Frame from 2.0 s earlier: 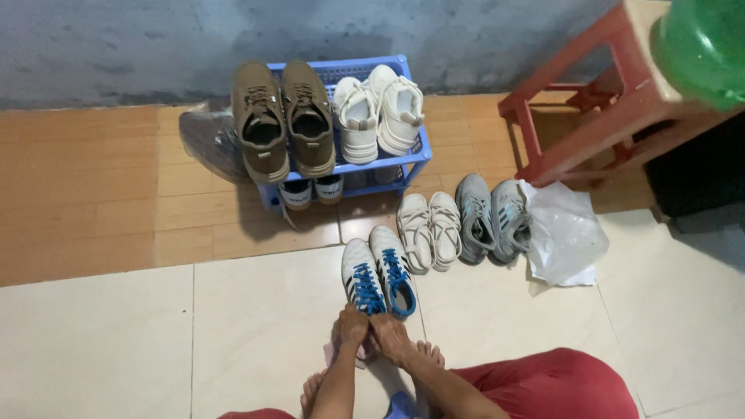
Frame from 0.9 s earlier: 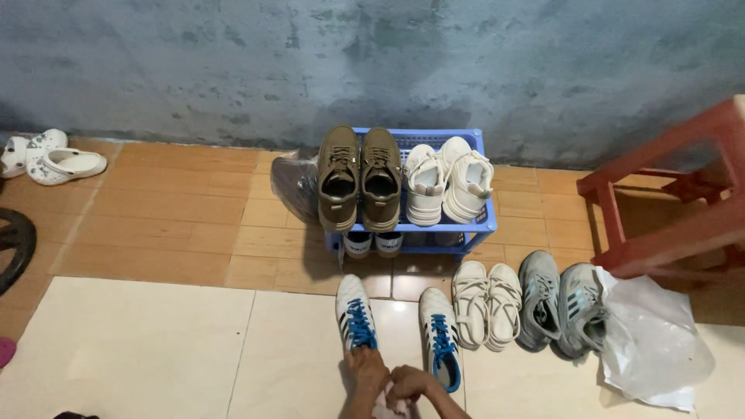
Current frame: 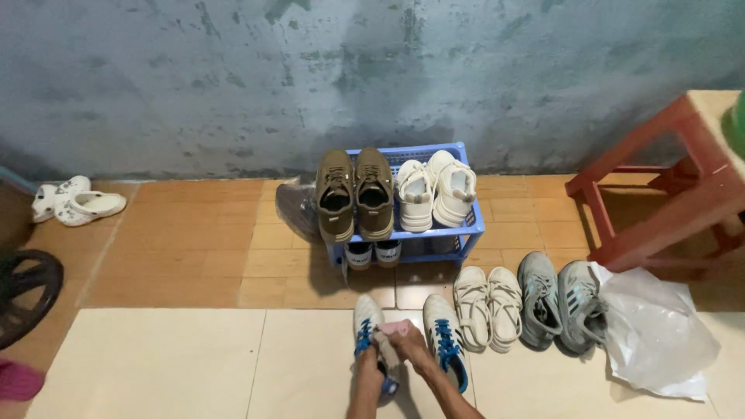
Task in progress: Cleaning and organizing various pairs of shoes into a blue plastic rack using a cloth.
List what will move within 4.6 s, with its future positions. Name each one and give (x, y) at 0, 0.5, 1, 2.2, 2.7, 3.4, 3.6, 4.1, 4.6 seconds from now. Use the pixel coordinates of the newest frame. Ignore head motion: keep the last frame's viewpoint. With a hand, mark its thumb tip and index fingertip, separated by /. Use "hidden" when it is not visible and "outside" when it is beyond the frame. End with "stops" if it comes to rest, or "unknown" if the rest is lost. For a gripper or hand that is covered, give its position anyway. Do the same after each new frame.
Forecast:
white soccer shoe with blue laces: (368, 332) (369, 280) (384, 305) (384, 339) (390, 336) (415, 349) (394, 342) (396, 340) (388, 338)
small pink cloth: (391, 340) (375, 319) (410, 292) (441, 297) (449, 321) (393, 336) (377, 341) (447, 318) (441, 323)
left hand: (377, 334)/(381, 332) (368, 298)/(369, 297) (373, 309)/(379, 303) (391, 371)/(381, 358) (391, 381)/(389, 374) (403, 380)/(411, 364) (393, 378)/(399, 367) (390, 383)/(398, 379) (385, 382)/(391, 375)
right hand: (392, 338)/(394, 330) (371, 330)/(372, 296) (399, 303)/(415, 282) (439, 310)/(440, 289) (446, 334)/(445, 312) (344, 353)/(336, 348) (379, 352)/(375, 338) (443, 324)/(445, 312) (436, 329)/(435, 318)

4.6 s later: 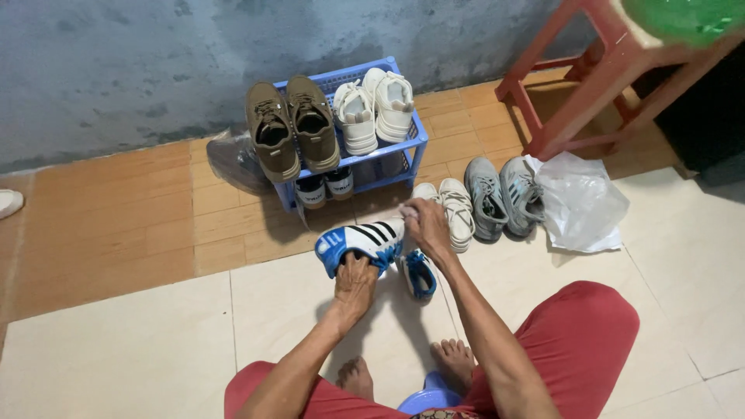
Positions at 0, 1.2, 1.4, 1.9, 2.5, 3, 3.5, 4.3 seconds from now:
white soccer shoe with blue laces: (364, 243) (351, 241) (353, 240) (397, 250) (392, 217) (384, 181) (373, 184) (375, 176)
small pink cloth: (409, 213) (373, 313) (374, 310) (437, 203) hidden hidden hidden hidden
left hand: (369, 280)/(373, 274) (343, 234)/(351, 234) (355, 239)/(355, 238) (403, 274)/(395, 273) (405, 242)/(393, 235) (400, 183)/(392, 180) (390, 177)/(386, 178) (394, 191)/(388, 190)
right hand: (405, 218)/(403, 210) (371, 308)/(372, 301) (378, 297)/(373, 300) (427, 213)/(432, 201) (438, 231)/(433, 225) (449, 213)/(436, 203) (446, 209)/(434, 199) (429, 186)/(424, 184)

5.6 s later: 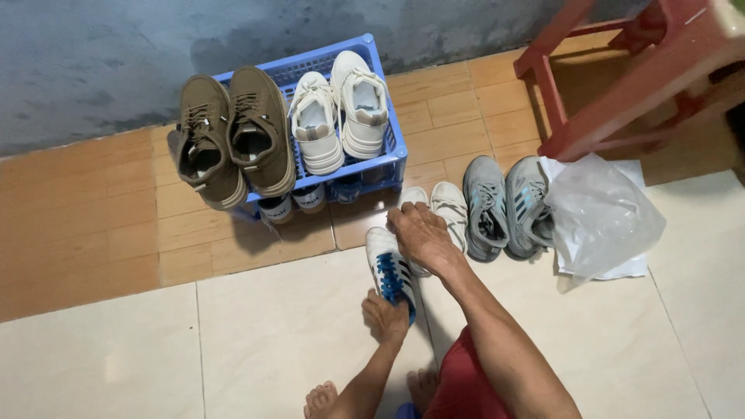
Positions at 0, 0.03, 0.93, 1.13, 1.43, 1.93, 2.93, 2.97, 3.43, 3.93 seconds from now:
white soccer shoe with blue laces: (390, 274) (391, 274) (331, 281) (316, 297) (316, 309) (335, 318) (353, 312) (353, 315) (360, 308) (359, 322)
small pink cloth: hidden hidden hidden (307, 355) (307, 314) (306, 287) (325, 278) (318, 299) (341, 257) hidden
left hand: (403, 301)/(375, 289) (403, 307)/(379, 297) (347, 303)/(359, 298) (315, 313)/(332, 310) (318, 338)/(338, 333) (343, 367)/(348, 348) (331, 370)/(335, 345) (331, 369)/(336, 348) (325, 366)/(323, 332) (316, 357)/(314, 337)
right hand: (394, 227)/(394, 223) (395, 227)/(394, 223) (336, 323)/(328, 313) (330, 373)/(312, 370) (318, 329)/(302, 318) (322, 301)/(307, 289) (337, 298)/(328, 288) (334, 308)/(324, 300) (347, 278)/(339, 269) (361, 293)/(357, 283)

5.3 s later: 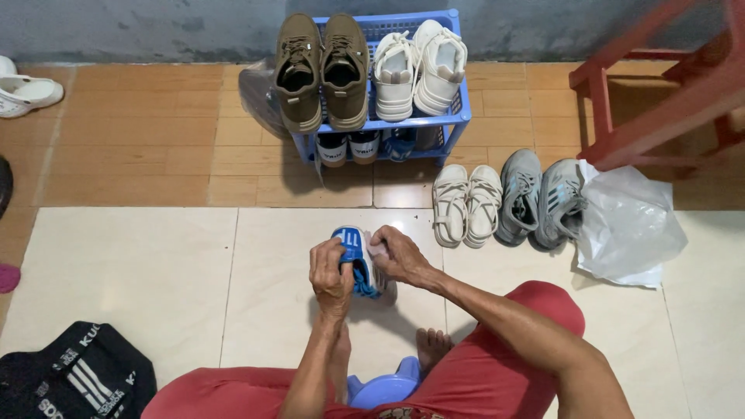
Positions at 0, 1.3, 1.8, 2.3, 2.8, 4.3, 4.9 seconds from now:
white soccer shoe with blue laces: (357, 262) (361, 282) (367, 285) (351, 265) (362, 271) (387, 266) (388, 262)
small pink cloth: (378, 254) (356, 252) (380, 271) (342, 285) (366, 248) (392, 214) hidden
left hand: (344, 259)/(344, 248) (342, 272)/(347, 271) (355, 283)/(346, 268) (339, 276)/(338, 268) (346, 270)/(338, 260) (364, 279)/(368, 249) (369, 269)/(364, 254)
right hand: (376, 257)/(375, 243) (372, 267)/(363, 253) (385, 277)/(378, 267) (365, 295)/(346, 287) (372, 258)/(364, 240) (397, 222)/(391, 207) (405, 251)/(394, 239)

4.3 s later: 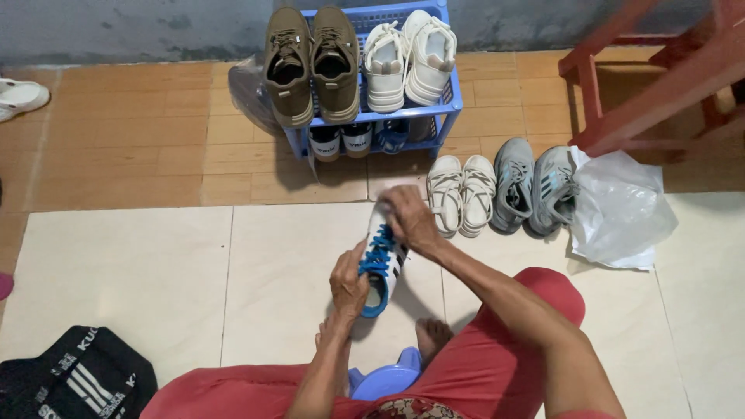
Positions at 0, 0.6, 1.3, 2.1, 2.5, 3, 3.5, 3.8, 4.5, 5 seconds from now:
white soccer shoe with blue laces: (382, 258) (381, 256) (420, 191) (431, 157) (433, 142) (428, 130) stops
small pink cloth: (385, 207) hidden hidden (439, 205) (441, 193) (433, 160) hidden hidden hidden hidden
left hand: (359, 272)/(363, 242) (364, 262)/(359, 248) (400, 196)/(394, 192) (404, 156)/(405, 141) (397, 142)/(390, 153) (394, 139)/(386, 152) (395, 145)/(389, 152) (398, 150)/(392, 141) (395, 178)/(397, 167) (403, 198)/(404, 183)
right hand: (391, 214)/(384, 199) (400, 244)/(389, 232) (432, 243)/(426, 225) (438, 189)/(443, 185) (436, 175)/(438, 178) (428, 152)/(432, 146) (427, 148)/(428, 140) (431, 146)/(436, 129) (418, 165)/(421, 161) (437, 173)/(432, 170)

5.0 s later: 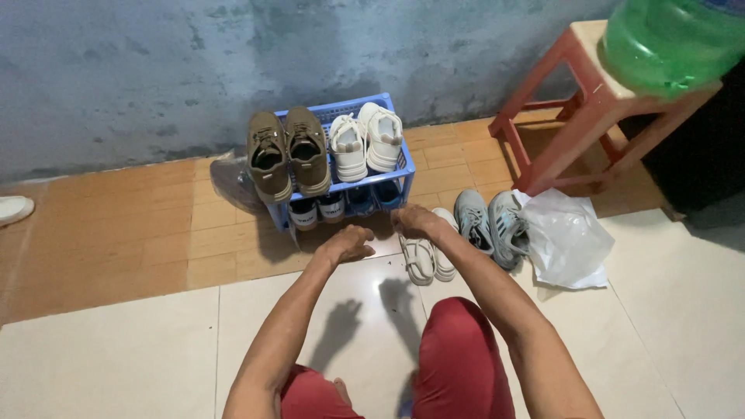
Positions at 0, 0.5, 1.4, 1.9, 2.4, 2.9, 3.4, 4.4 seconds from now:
small pink cloth: hidden hidden hidden (413, 251) (394, 249) (408, 240) (396, 250) (414, 305)
cream strappy sandal: (417, 255) (417, 255) (409, 243) (399, 251) (378, 269) (385, 263) (389, 278) (353, 101)
left hand: (372, 252)/(372, 239) (379, 272)/(374, 261) (385, 265)/(379, 252) (391, 261)/(389, 238) (383, 262)/(385, 253) (394, 263)/(384, 263) (396, 271)/(390, 264) (342, 74)/(339, 82)
right hand: (399, 226)/(395, 225) (426, 233)/(421, 224) (404, 280)/(407, 280) (407, 255)/(408, 255) (385, 251)/(384, 247) (410, 219)/(407, 217) (395, 248)/(391, 247) (421, 296)/(413, 290)

